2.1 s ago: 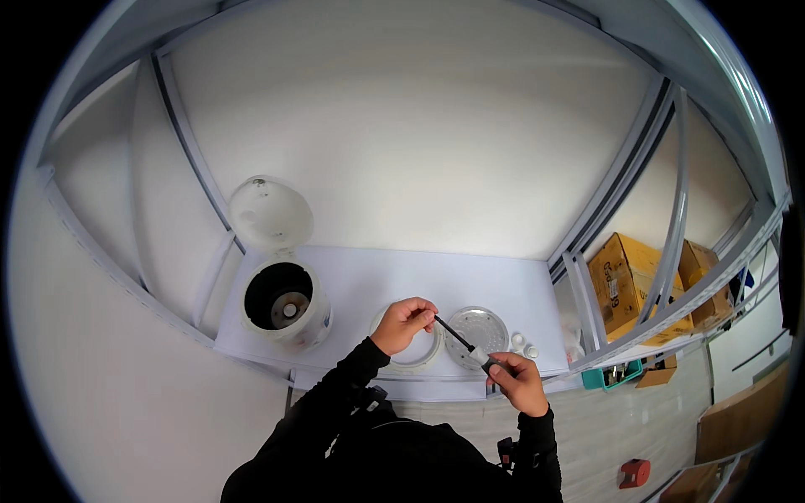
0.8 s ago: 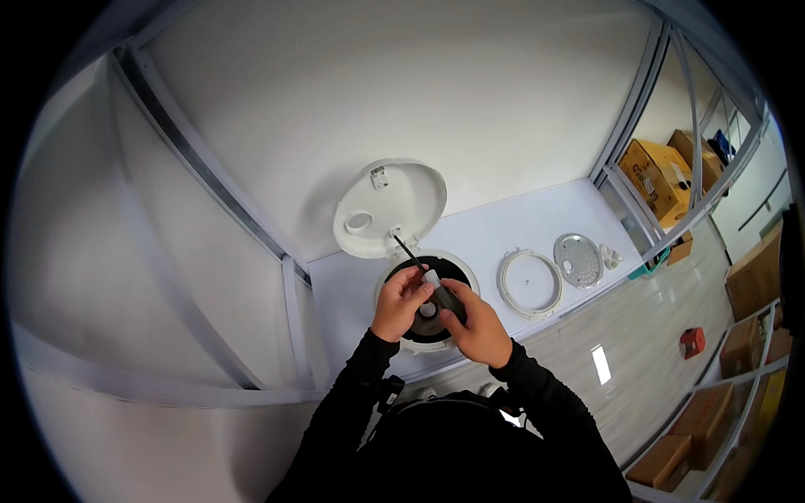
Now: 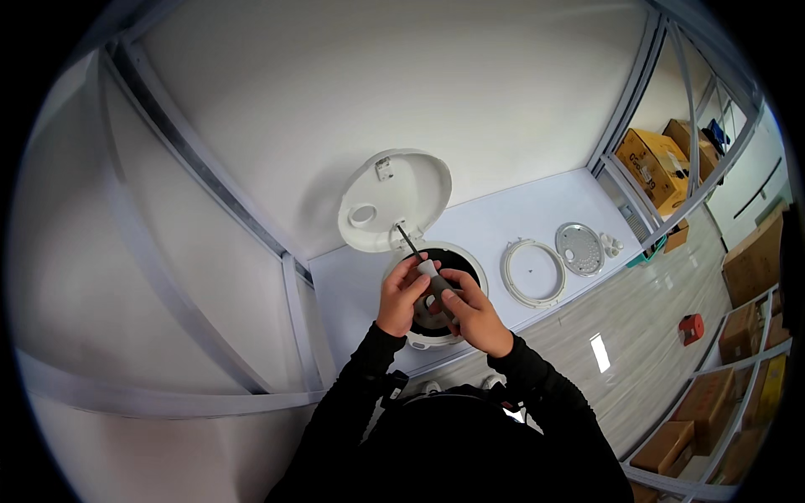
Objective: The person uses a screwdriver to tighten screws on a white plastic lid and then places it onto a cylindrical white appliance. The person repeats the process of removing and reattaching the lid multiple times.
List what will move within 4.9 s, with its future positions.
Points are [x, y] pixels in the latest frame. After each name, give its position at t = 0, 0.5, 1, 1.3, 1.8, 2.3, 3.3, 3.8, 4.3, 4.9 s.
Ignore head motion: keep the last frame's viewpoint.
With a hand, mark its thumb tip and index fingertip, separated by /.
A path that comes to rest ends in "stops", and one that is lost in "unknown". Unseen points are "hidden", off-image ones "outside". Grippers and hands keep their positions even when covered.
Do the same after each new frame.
gray-handled screwdriver: [428, 268] [426, 265] [428, 265] [431, 265] [429, 265] [430, 265] [430, 268] [468, 264] [590, 241] [603, 250]
left hand: [425, 274]/[426, 254] [426, 270]/[426, 252] [422, 270]/[424, 251] [424, 270]/[423, 249] [427, 271]/[423, 251] [426, 269]/[424, 248] [421, 267]/[421, 246] [455, 278]/[440, 238] [543, 271]/[540, 258] [517, 279]/[515, 275]
right hand: [447, 292]/[441, 275] [440, 302]/[447, 271] [443, 299]/[446, 271] [447, 294]/[446, 272] [450, 293]/[452, 275] [443, 299]/[447, 270] [446, 301]/[446, 279] [490, 294]/[488, 267] [602, 259]/[596, 245] [616, 260]/[609, 251]

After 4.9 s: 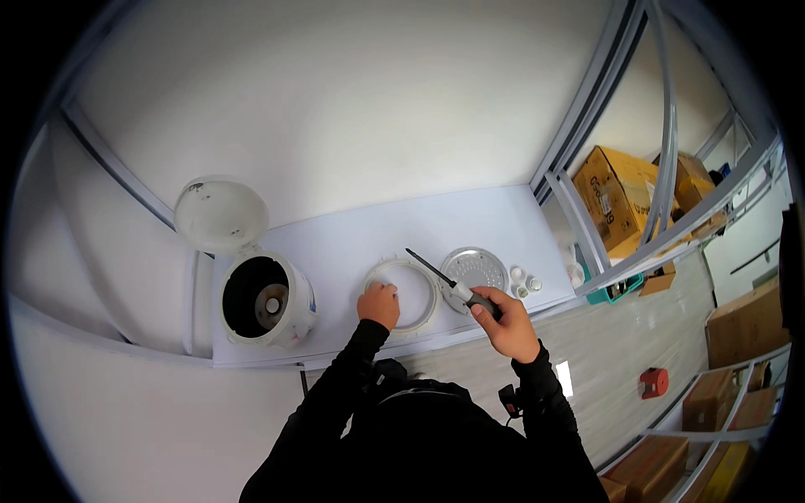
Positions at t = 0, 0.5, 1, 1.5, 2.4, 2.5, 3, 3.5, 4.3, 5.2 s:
gray-handled screwdriver: [460, 290] [458, 282] [461, 280] [457, 283] [464, 290] [462, 291] [460, 292] [398, 298] [236, 257] [222, 245]
small metal screw: hidden hidden hidden [397, 259] [408, 259] [408, 259] [401, 263] [334, 261] [179, 219] [169, 213]
left hand: [394, 298]/[393, 294] [394, 296]/[393, 295] [393, 294]/[391, 295] [394, 260]/[396, 256] [401, 260]/[406, 253] [400, 259]/[404, 253] [397, 265]/[400, 252] [331, 262]/[333, 243] [241, 282]/[248, 244] [227, 262]/[238, 233]
right hand: [474, 308]/[473, 293] [470, 299]/[469, 284] [474, 297]/[474, 283] [469, 300]/[468, 286] [475, 307]/[475, 291] [475, 308]/[475, 292] [473, 310]/[472, 294] [416, 308]/[405, 303] [241, 299]/[236, 270] [209, 282]/[218, 258]

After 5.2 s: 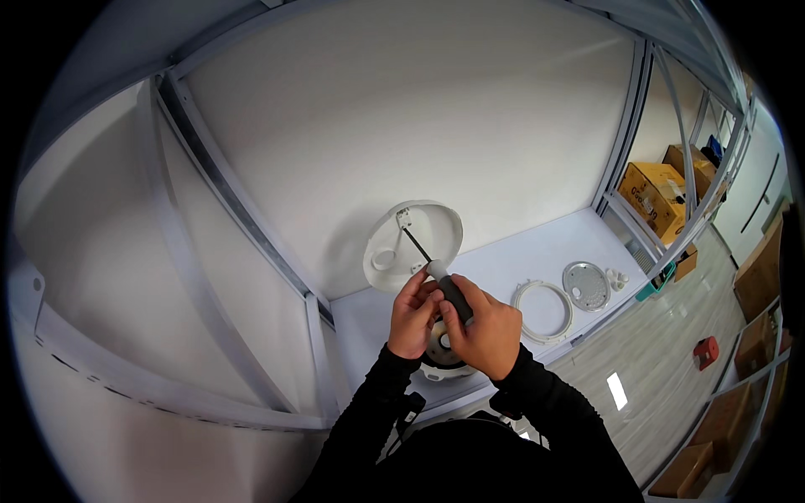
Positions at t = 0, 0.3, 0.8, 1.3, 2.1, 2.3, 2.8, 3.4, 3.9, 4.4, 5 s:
gray-handled screwdriver: [438, 270] [433, 269] [433, 267] [453, 290] [474, 304] [483, 305] [516, 299] [499, 305] [462, 272] [444, 271] [443, 272]
small metal screw: [404, 228] [403, 226] [397, 224] [398, 255] [414, 279] [419, 282] [427, 280] [438, 278] [418, 226] [402, 228] [403, 227]
left hand: [435, 291]/[431, 264] [430, 283]/[430, 260] [429, 277]/[429, 246] [403, 273]/[414, 257] [408, 282]/[413, 266] [413, 286]/[421, 271] [442, 300]/[446, 293] [440, 289]/[443, 276] [451, 283]/[446, 257] [442, 283]/[440, 259] [440, 284]/[440, 260]
right hand: [447, 306]/[456, 278] [442, 311]/[456, 276] [450, 304]/[461, 276] [482, 317]/[479, 294] [511, 324]/[500, 305] [521, 320]/[509, 304] [554, 304]/[549, 291] [536, 330]/[524, 300] [486, 309]/[487, 274] [462, 309]/[467, 278] [459, 308]/[466, 278]

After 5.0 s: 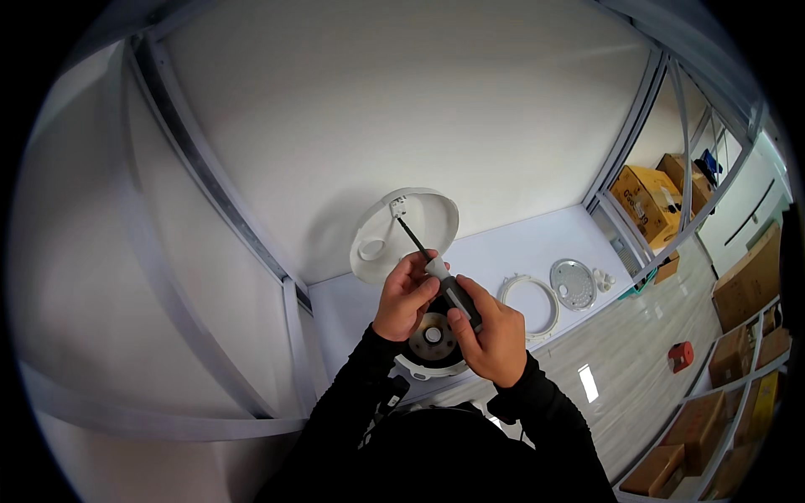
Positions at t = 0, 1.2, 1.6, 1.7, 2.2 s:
left hand: [432, 281]/[433, 254] [426, 269]/[430, 238] stops

